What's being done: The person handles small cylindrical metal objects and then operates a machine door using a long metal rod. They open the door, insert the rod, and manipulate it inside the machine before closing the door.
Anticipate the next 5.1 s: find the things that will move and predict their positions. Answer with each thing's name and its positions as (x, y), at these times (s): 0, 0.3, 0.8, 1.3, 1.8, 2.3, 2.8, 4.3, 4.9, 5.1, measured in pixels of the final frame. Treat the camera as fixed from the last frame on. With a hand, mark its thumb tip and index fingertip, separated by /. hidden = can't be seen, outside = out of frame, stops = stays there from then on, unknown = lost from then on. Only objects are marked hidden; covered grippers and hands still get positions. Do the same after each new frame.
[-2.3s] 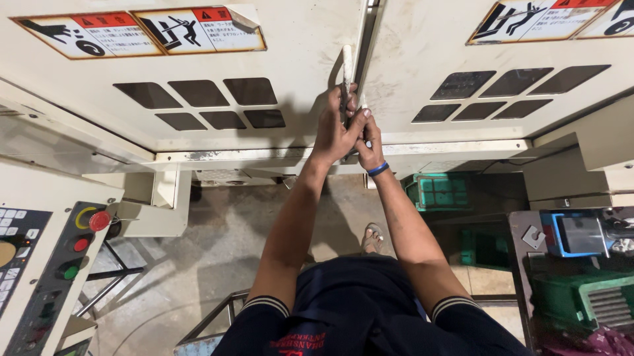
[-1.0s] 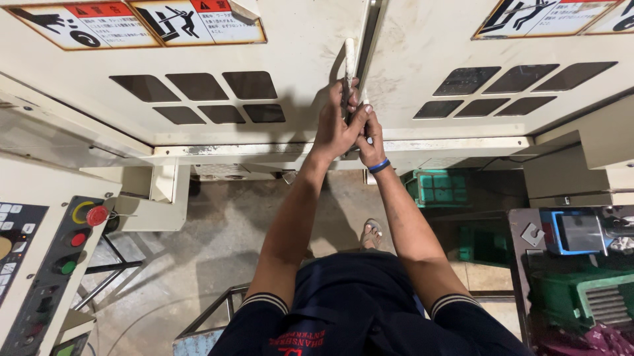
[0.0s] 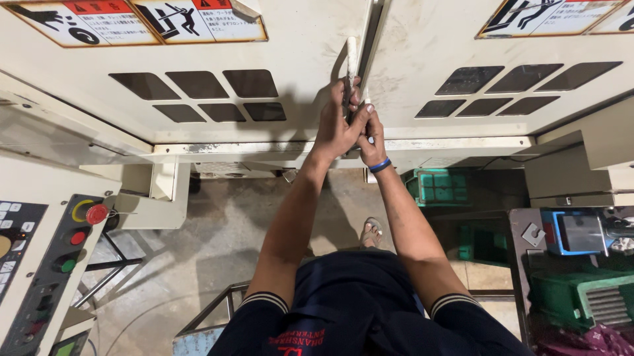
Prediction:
left hand: (369, 106)/(353, 78) (369, 107)/(353, 78) (368, 108)/(355, 82) (364, 109)/(349, 88) (359, 106)/(337, 90) (361, 103)/(338, 83) (371, 101)/(352, 76) (379, 98)/(359, 68) stops
right hand: (358, 131)/(356, 104) (357, 130)/(356, 104) (357, 135)/(355, 109) (355, 138)/(351, 119) (353, 137)/(346, 123) (350, 134)/(347, 117) (355, 126)/(356, 100) (363, 111)/(368, 87) stops

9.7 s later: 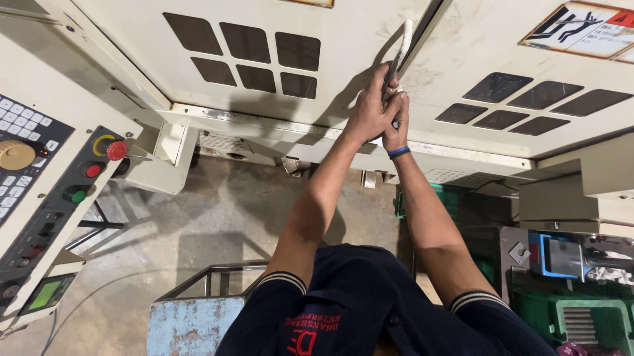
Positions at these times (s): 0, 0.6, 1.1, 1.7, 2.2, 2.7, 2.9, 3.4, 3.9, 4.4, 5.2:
small cylindrical metal rod: (390, 129) (390, 129) (390, 129) (390, 128) (390, 129) (390, 129) (391, 130) (390, 129) (389, 130) (386, 132) (373, 137)

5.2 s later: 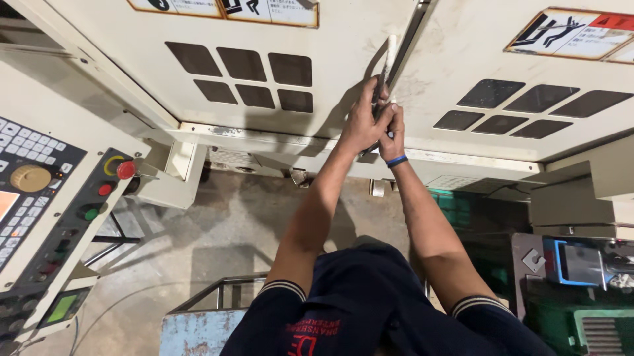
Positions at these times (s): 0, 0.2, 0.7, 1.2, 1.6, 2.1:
left hand: (393, 106)/(378, 77) (392, 107)/(376, 77) (384, 101)/(374, 84) (377, 103)/(365, 99) (374, 101)/(365, 98) (379, 106)/(369, 100)
right hand: (374, 122)/(381, 101) (373, 124)/(381, 102) (371, 138)/(371, 115) (362, 141)/(360, 126) stops

